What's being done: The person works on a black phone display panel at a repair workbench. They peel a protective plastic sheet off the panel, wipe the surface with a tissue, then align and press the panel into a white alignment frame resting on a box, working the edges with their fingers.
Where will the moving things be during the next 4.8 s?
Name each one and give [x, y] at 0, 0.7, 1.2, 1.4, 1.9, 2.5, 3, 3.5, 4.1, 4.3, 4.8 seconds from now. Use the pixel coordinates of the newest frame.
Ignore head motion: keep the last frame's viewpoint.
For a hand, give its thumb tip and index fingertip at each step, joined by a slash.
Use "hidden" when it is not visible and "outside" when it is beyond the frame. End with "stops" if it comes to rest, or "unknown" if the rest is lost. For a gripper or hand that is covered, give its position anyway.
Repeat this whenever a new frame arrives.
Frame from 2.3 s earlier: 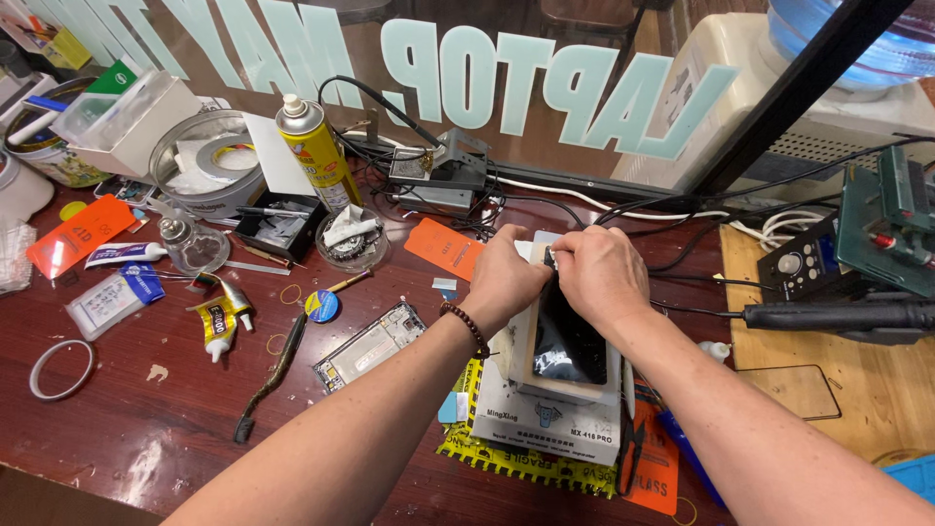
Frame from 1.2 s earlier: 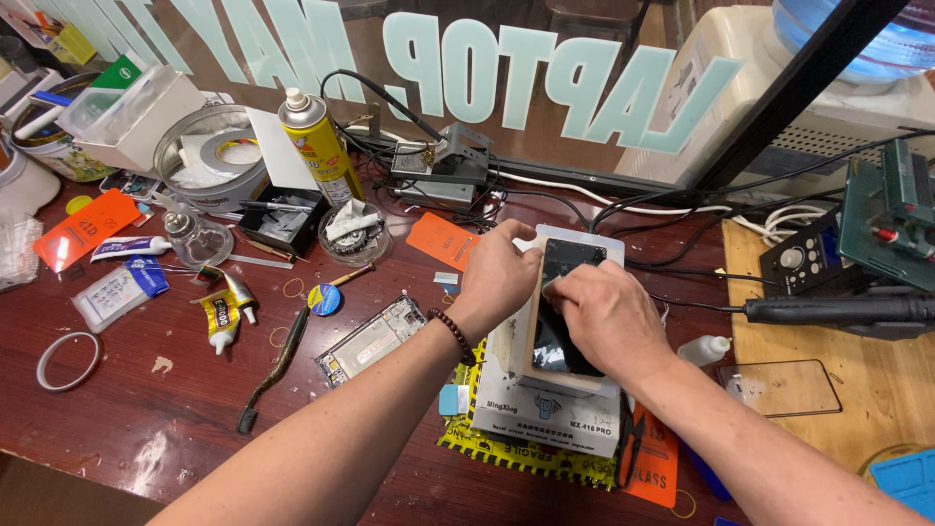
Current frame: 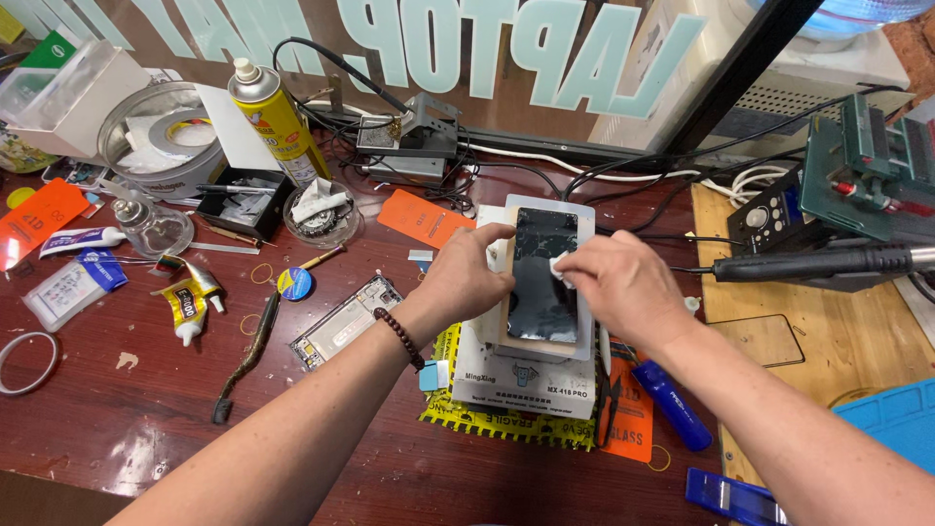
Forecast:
crumpled white tissue: [560, 266] [611, 233] [576, 232] [616, 232] [626, 244] [636, 241] [628, 257] [643, 261] [628, 256] [628, 254] [604, 223]
left hand: [504, 282]/[508, 233] [530, 258]/[490, 219] [526, 259]/[493, 223] [515, 259]/[493, 227] [513, 260]/[491, 227] [493, 257]/[486, 218] [608, 330]/[562, 240] [638, 332]/[580, 244] [638, 349]/[585, 266] [583, 298]/[575, 277] [533, 223]/[494, 200]
right hand: [570, 274]/[562, 269] [614, 229]/[610, 227] [585, 236]/[583, 235] [622, 230]/[621, 228] [627, 237]/[627, 237] [642, 236]/[642, 235] [637, 246]/[638, 244] [654, 247]/[653, 248] [626, 250]/[632, 237] [632, 246]/[629, 237] [561, 230]/[598, 224]

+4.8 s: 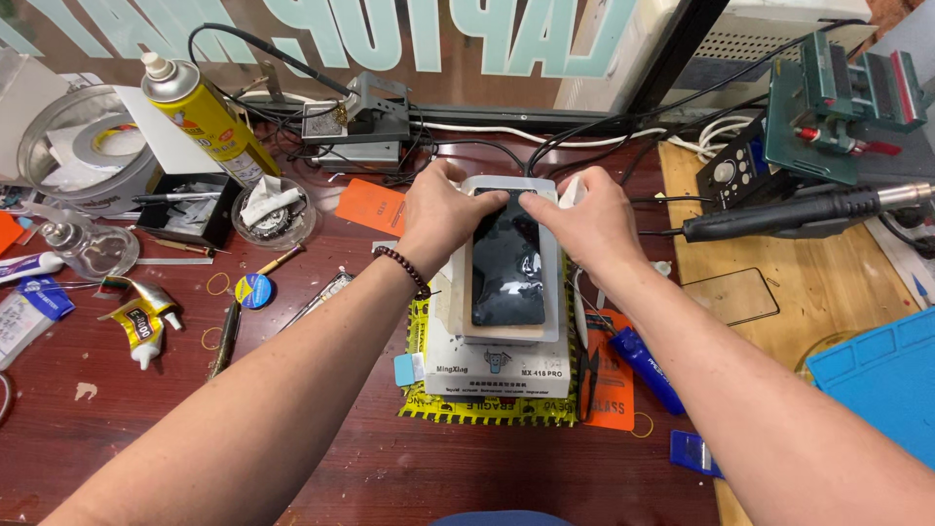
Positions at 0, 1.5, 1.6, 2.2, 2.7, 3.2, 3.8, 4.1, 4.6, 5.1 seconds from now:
crumpled white tissue: [571, 193] [548, 187] [548, 188] [584, 174] [527, 166] [524, 163] stops
left hand: [499, 200]/[458, 180] [472, 201]/[466, 188] [467, 196]/[465, 189] [479, 192]/[464, 178] [544, 269]/[488, 200] stops
right hand: [528, 204]/[566, 194] [500, 212]/[540, 181] [501, 212]/[541, 180] [556, 183]/[565, 189] [507, 188]/[545, 178] [511, 191]/[539, 181] [511, 189]/[537, 187] [506, 190]/[538, 185] [510, 188]/[538, 180] [515, 187]/[538, 178]

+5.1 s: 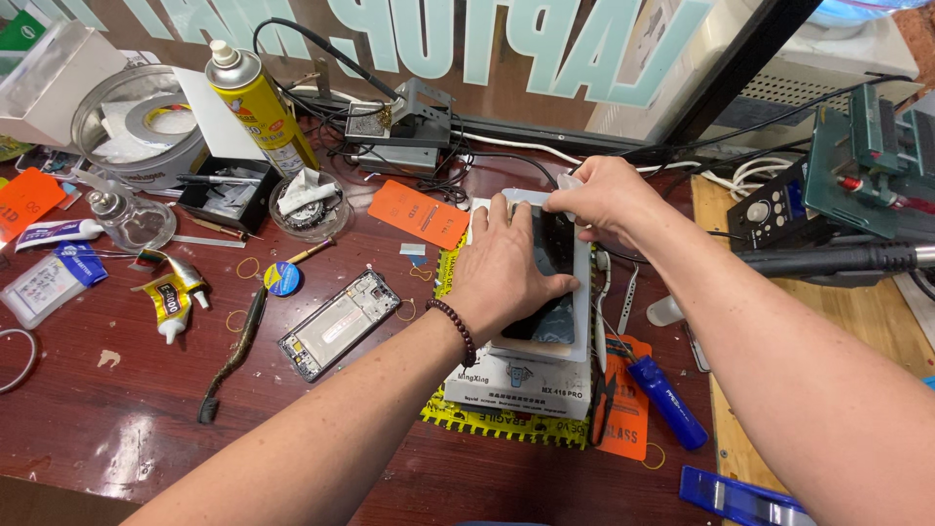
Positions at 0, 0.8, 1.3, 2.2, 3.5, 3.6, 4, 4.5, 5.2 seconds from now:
crumpled white tissue: [568, 183] [624, 287] stops
right hand: [545, 204]/[568, 198] [621, 254]/[637, 231] [535, 210]/[560, 173] [536, 208]/[555, 192] [549, 207]/[560, 187] [540, 209]/[559, 191] [569, 211]/[569, 190] [569, 212]/[572, 193] [555, 209]/[575, 208]

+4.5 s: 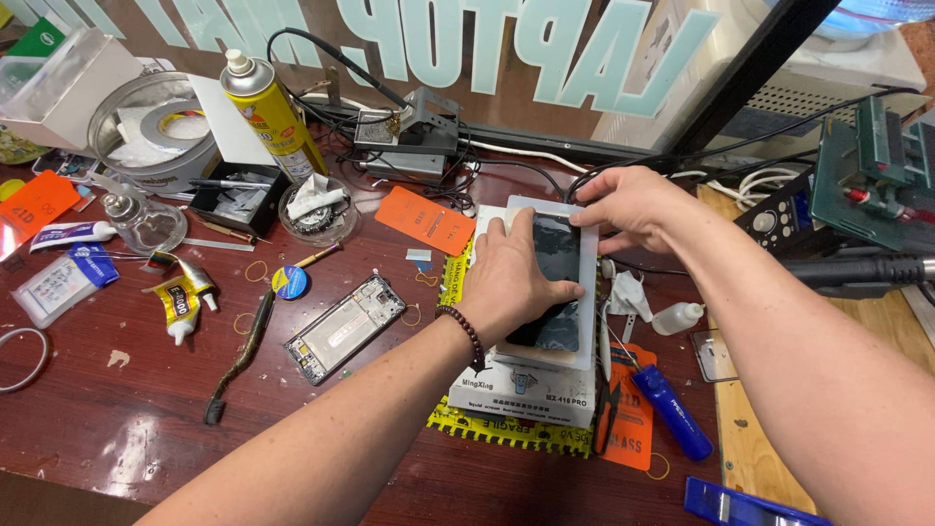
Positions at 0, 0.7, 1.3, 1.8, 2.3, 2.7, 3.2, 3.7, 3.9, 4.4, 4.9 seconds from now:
left hand: [579, 299]/[525, 209] [577, 299]/[532, 225] [578, 297]/[528, 215] [521, 259]/[488, 201] [565, 270]/[543, 222] [565, 279]/[542, 222] stops
right hand: [574, 220]/[577, 201] [561, 217]/[580, 216] [568, 227]/[575, 212] [585, 218]/[580, 208] [558, 240]/[574, 218] [563, 228]/[570, 219] stops

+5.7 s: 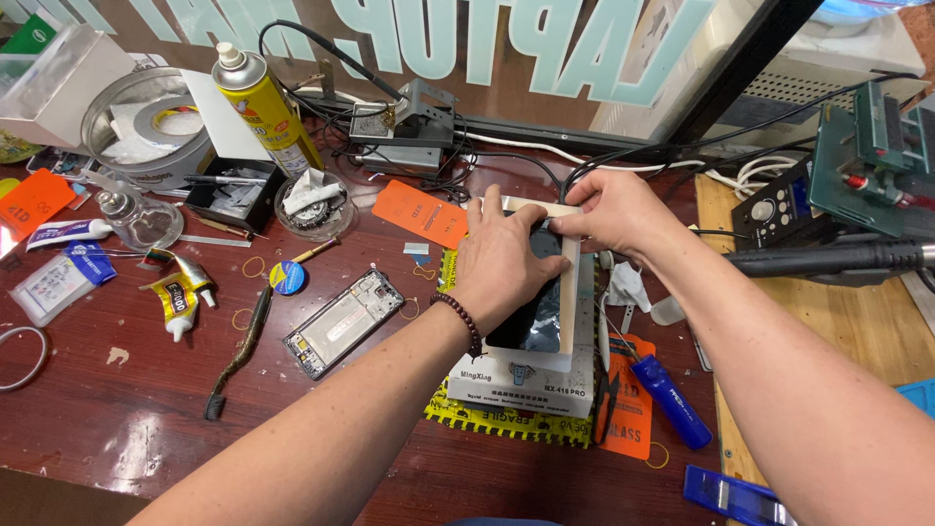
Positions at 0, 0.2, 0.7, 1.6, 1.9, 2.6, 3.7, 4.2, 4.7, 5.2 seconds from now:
right hand: [557, 228]/[568, 207] [561, 225]/[571, 207] [559, 224]/[572, 210] [562, 221]/[579, 192] [572, 219]/[590, 198] [586, 217]/[588, 192] [570, 218]/[577, 193] [610, 206]/[604, 195] [588, 215]/[587, 208] [558, 219]/[567, 209]

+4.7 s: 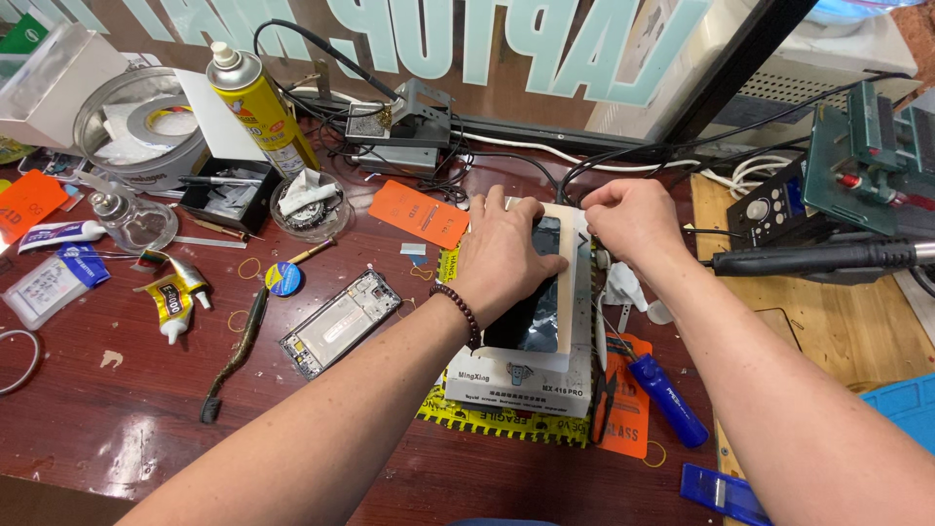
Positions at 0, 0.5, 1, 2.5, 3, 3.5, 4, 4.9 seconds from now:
right hand: [584, 215]/[583, 208] [554, 219]/[563, 209] [561, 219]/[560, 211] [587, 198]/[582, 191] [552, 219]/[562, 209] [548, 216]/[561, 213] stops

